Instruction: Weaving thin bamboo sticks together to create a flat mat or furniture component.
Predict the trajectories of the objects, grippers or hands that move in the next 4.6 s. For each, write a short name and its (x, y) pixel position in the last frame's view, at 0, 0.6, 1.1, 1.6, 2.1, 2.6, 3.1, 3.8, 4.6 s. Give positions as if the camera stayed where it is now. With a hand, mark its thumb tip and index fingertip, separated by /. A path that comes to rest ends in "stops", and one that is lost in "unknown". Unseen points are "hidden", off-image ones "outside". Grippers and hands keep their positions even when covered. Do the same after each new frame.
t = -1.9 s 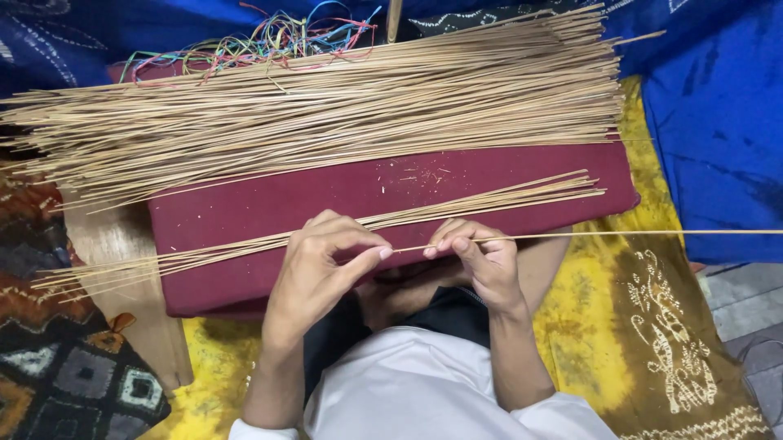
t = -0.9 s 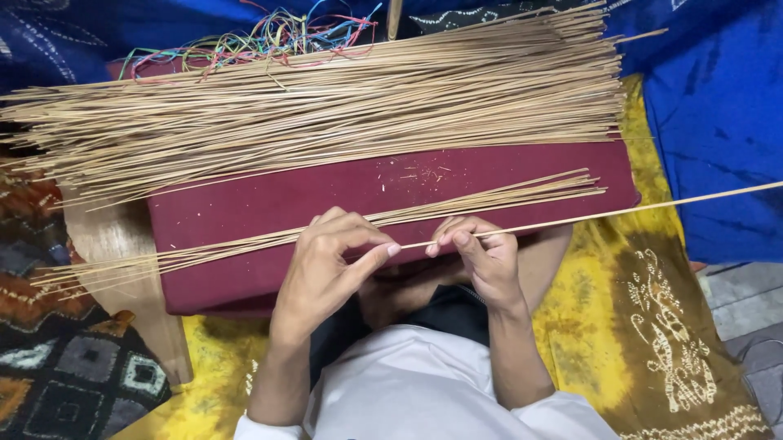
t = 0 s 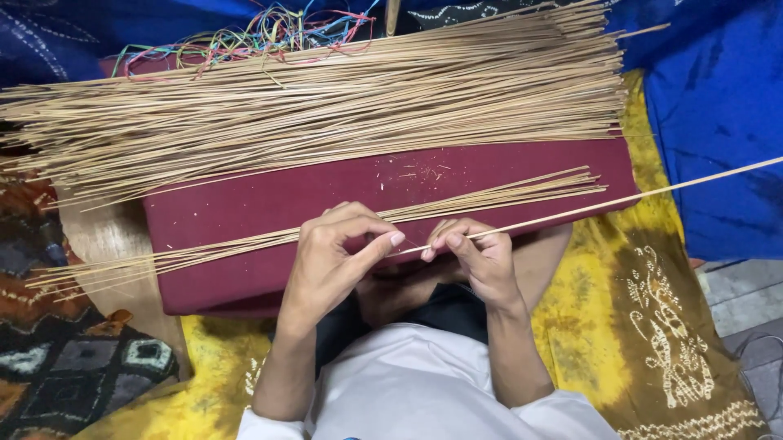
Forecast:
thin bamboo stick: (599, 205) (601, 204) (589, 209) (592, 207) (599, 213) (600, 220) (581, 219) stops
left hand: (398, 238)/(400, 242) (388, 221)/(390, 225) (354, 196)/(355, 192) (382, 240)/(392, 231) (392, 252)/(400, 244) (400, 241)/(403, 238) (289, 217)/(325, 232) (375, 236)/(389, 247) (372, 244)/(384, 241)
right hand: (449, 237)/(436, 251) (449, 232)/(434, 235) (454, 227)/(442, 235) (458, 230)/(445, 240) (458, 234)/(444, 244) (456, 231)/(440, 241) (463, 225)/(449, 233) (463, 222)/(446, 231) (469, 226)/(453, 235)

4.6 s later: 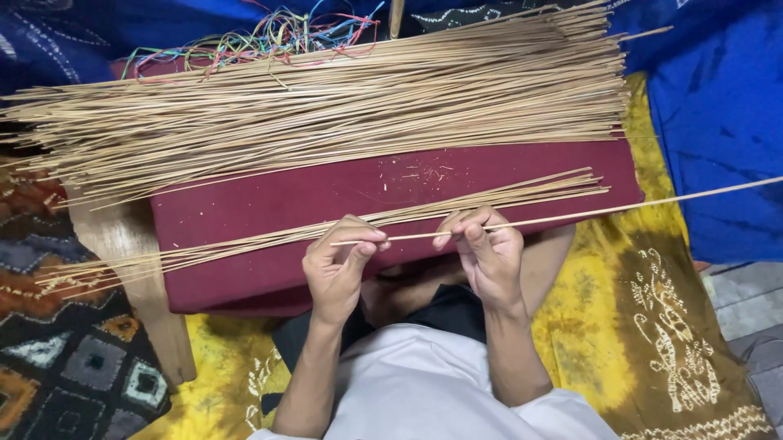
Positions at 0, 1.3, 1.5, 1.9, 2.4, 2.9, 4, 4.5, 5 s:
thin bamboo stick: (581, 214) (584, 211) (580, 208) (559, 216) (515, 229) (460, 229) (398, 230) (375, 230) (392, 230)
left hand: (375, 243)/(387, 241) (393, 246)/(401, 243) (387, 242)/(409, 240) (366, 232)/(359, 225) (398, 235)/(370, 226) (365, 230)/(347, 218) (382, 226)/(352, 210) (376, 226)/(355, 226) (375, 229)/(343, 219)
right hand: (472, 226)/(456, 235) (469, 222)/(454, 233) (465, 225)/(448, 234) (450, 225)/(439, 232) (438, 230)/(431, 237) (455, 224)/(449, 232) (450, 219)/(449, 231) (446, 225)/(435, 231) (447, 223)/(448, 232)

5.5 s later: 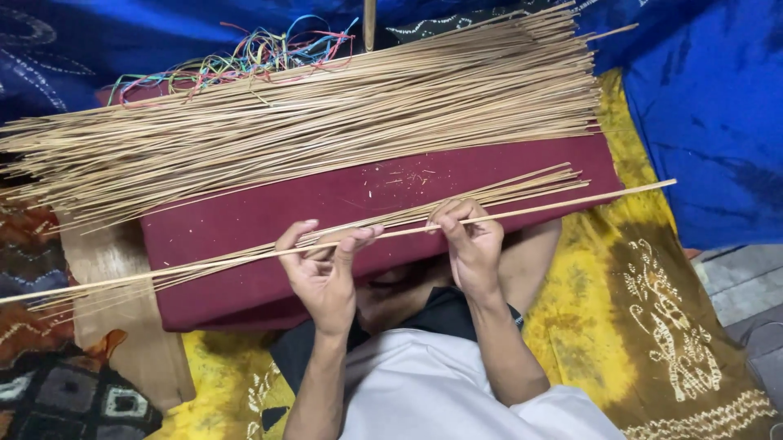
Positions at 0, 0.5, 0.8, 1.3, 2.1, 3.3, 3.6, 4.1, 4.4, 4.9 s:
thin bamboo stick: (340, 242) (332, 246) (338, 236) (318, 247) (314, 246) (308, 251) (299, 257) (301, 247) (301, 244) (302, 256)
left hand: (353, 236)/(314, 222) (348, 240)/(305, 220) (334, 232)/(308, 219) (336, 238)/(315, 231) (345, 237)/(328, 227) (343, 238)/(338, 241) (365, 240)/(339, 238) (385, 245)/(388, 242) (397, 249)/(397, 249) (356, 237)/(364, 220)
right hand: (440, 216)/(442, 228) (436, 221)/(441, 231) (442, 223)/(446, 229) (438, 219)/(438, 214) (434, 232)/(429, 237) (443, 228)/(436, 219) (428, 226)/(423, 231) (445, 227)/(435, 229) (445, 227)/(433, 230) (433, 228)/(425, 233)

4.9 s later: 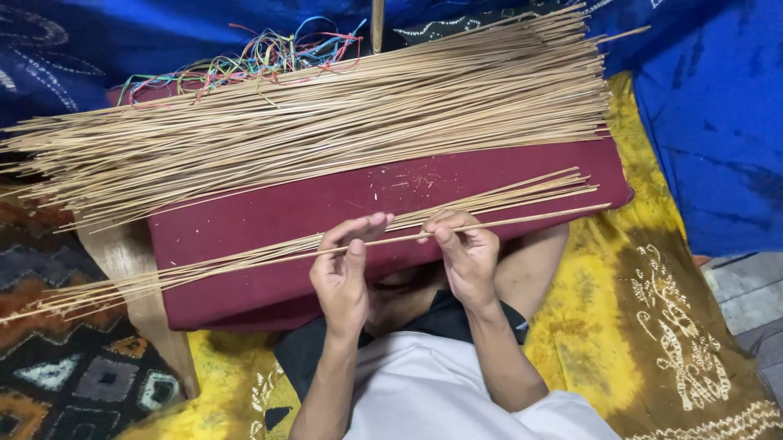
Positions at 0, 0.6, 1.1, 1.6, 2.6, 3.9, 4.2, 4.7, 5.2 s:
thin bamboo stick: (306, 255) (284, 260) (266, 265) (250, 264) (243, 259) hidden hidden hidden hidden
small bundle of bamboo sticks: (323, 240) (323, 240) (323, 240) (323, 240) (323, 240) (323, 242) (320, 244) (318, 251) (328, 265)
left hand: (360, 237)/(368, 220) (371, 237)/(344, 223) (377, 238)/(361, 235) (382, 234)/(382, 235) (368, 237)/(370, 238) (259, 263)/(273, 287) (292, 261)/(277, 254) (287, 266)/(280, 260) (303, 281)/(299, 266)
right hand: (437, 229)/(429, 233) (435, 221)/(438, 227) (433, 225)/(438, 232) (448, 223)/(442, 238) (459, 236)/(436, 233) (564, 177)/(582, 170) (537, 177)/(542, 174) (475, 222)/(477, 209) (487, 233)/(489, 216)

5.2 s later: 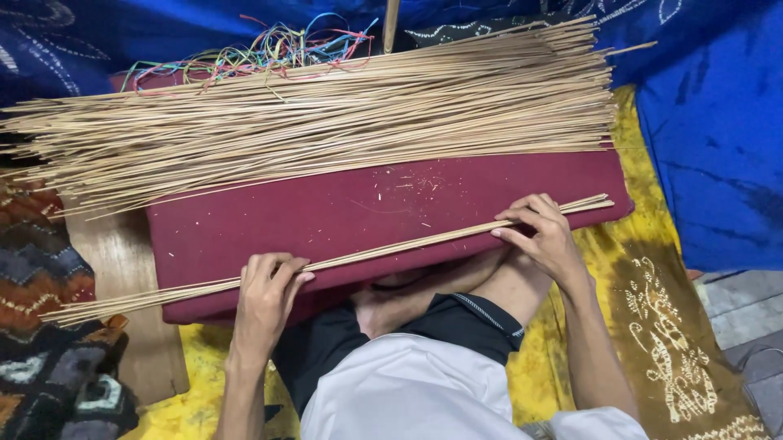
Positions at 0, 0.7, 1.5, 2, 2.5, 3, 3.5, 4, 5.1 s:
thin bamboo stick: hidden hidden hidden (444, 174) (561, 227) (566, 271) (599, 245) (601, 245) (608, 261)
left hand: (309, 276)/(306, 261) (314, 213)/(301, 193) (301, 167)/(306, 163) (294, 188)/(323, 198) (309, 235)/(340, 238) (320, 231)/(338, 230) (382, 240)/(406, 245) (385, 253)/(398, 255) (369, 250)/(397, 254)
right hand: (496, 237)/(499, 219) (424, 150)/(424, 136) (428, 136)/(424, 131) (516, 149)/(520, 148) (485, 217)/(471, 235) (431, 252)/(414, 253) (441, 241)/(429, 247) (448, 241)/(433, 254) (439, 247)/(421, 256)

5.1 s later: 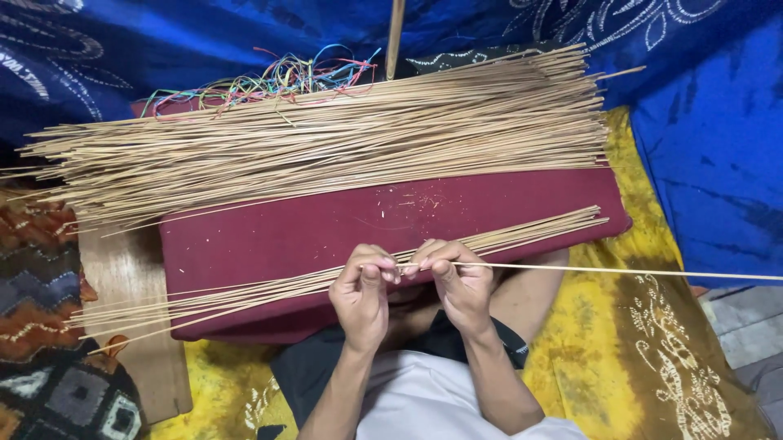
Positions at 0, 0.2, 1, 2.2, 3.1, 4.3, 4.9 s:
thin bamboo stick: (599, 270) (600, 269) (598, 275) (581, 260) (581, 264) (584, 255) (583, 255)
left hand: (370, 263)/(397, 267) (392, 261)/(407, 262) (388, 258)/(403, 258) (378, 252)/(394, 255) (360, 252)/(368, 248) (373, 248)/(373, 246) (361, 241)/(361, 241)
right hand: (437, 260)/(420, 269) (435, 259)/(420, 268) (459, 247)/(437, 262) (425, 252)/(415, 257) (428, 251)/(422, 253) (442, 246)/(434, 249) (444, 245)/(436, 248)

